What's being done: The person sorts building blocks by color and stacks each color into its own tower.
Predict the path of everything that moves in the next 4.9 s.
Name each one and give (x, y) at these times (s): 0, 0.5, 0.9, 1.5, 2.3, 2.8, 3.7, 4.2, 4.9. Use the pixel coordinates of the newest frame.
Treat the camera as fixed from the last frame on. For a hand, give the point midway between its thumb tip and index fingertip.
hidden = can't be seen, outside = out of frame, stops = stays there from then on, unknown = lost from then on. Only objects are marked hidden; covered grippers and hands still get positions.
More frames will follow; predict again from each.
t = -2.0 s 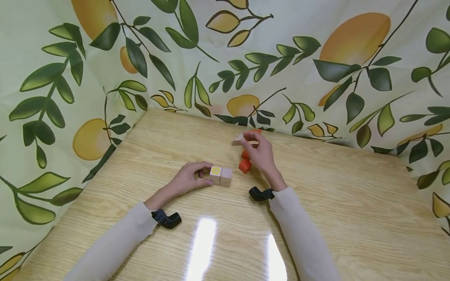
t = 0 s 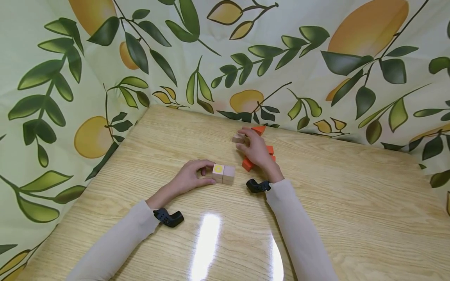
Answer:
plain wooden triangular block: (238, 140) (240, 139) (238, 142) (234, 145) (233, 146) (231, 148) (231, 146) (233, 142) (229, 149)
right hand: (240, 138) (240, 140) (236, 141) (233, 144) (235, 144) (234, 148) (235, 145) (236, 141) (232, 149)

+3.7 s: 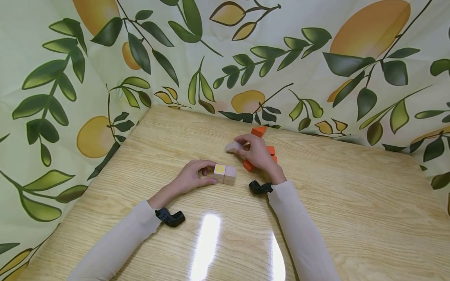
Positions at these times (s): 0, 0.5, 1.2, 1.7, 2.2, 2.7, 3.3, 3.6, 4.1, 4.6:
plain wooden triangular block: (233, 147) (234, 142) (231, 149) (228, 161) (225, 167) stops
right hand: (236, 146) (238, 142) (234, 149) (230, 161) (228, 167) (227, 169) (227, 169) (227, 169) (227, 169) (231, 162)

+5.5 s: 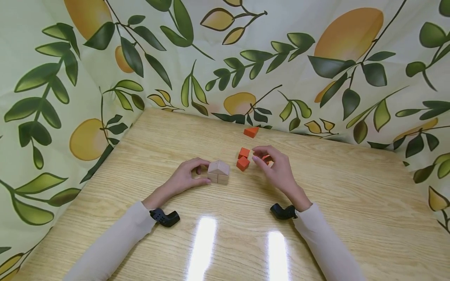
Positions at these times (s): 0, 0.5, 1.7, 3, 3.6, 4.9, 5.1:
orange cube: (243, 164) (243, 164) (246, 167) (262, 179) (267, 179) (263, 180) (263, 179)
left hand: (213, 175) (212, 169) (251, 197) (259, 181) stops
right hand: (256, 155) (271, 160) (248, 165) (267, 179) stops

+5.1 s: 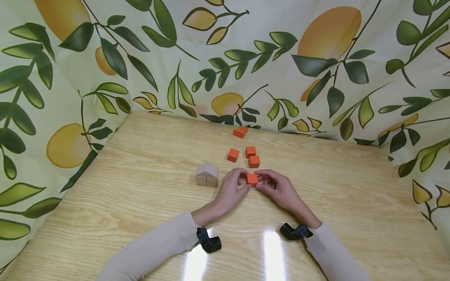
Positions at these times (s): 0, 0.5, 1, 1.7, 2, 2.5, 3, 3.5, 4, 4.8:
orange cube: (254, 162) (254, 162) (254, 162) (254, 162) (254, 162) (254, 161) (254, 161) (257, 163) (261, 168) (263, 175)
right hand: (258, 181) (259, 181) (259, 180) (263, 162) (261, 162) (259, 162) (259, 163) (262, 164) (268, 170) (268, 177)

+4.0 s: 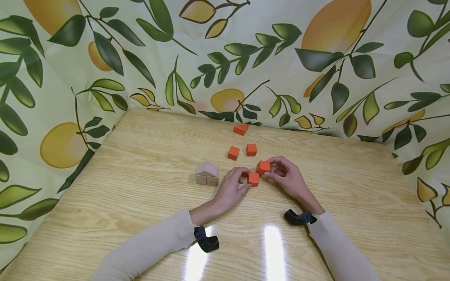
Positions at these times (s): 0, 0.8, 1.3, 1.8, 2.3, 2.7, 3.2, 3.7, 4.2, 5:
orange cube: (263, 168) (264, 175) (264, 178) stops
right hand: (269, 169) (270, 176) (268, 180) stops

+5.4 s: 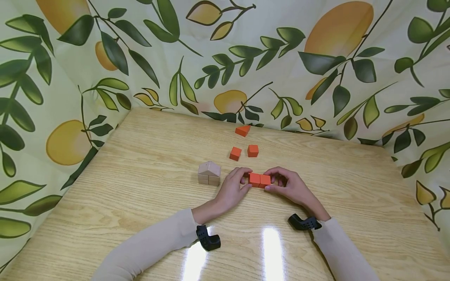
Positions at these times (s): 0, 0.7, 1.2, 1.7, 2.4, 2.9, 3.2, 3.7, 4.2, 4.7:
orange cube: (253, 151) (253, 151) (253, 151) (253, 151) (253, 151) (253, 150) (255, 150) (257, 152) (260, 154) (262, 159)
right hand: (268, 183) (275, 166) (269, 158) (266, 155) (259, 150) (257, 151) (259, 151) (261, 153) (266, 155) (269, 160)

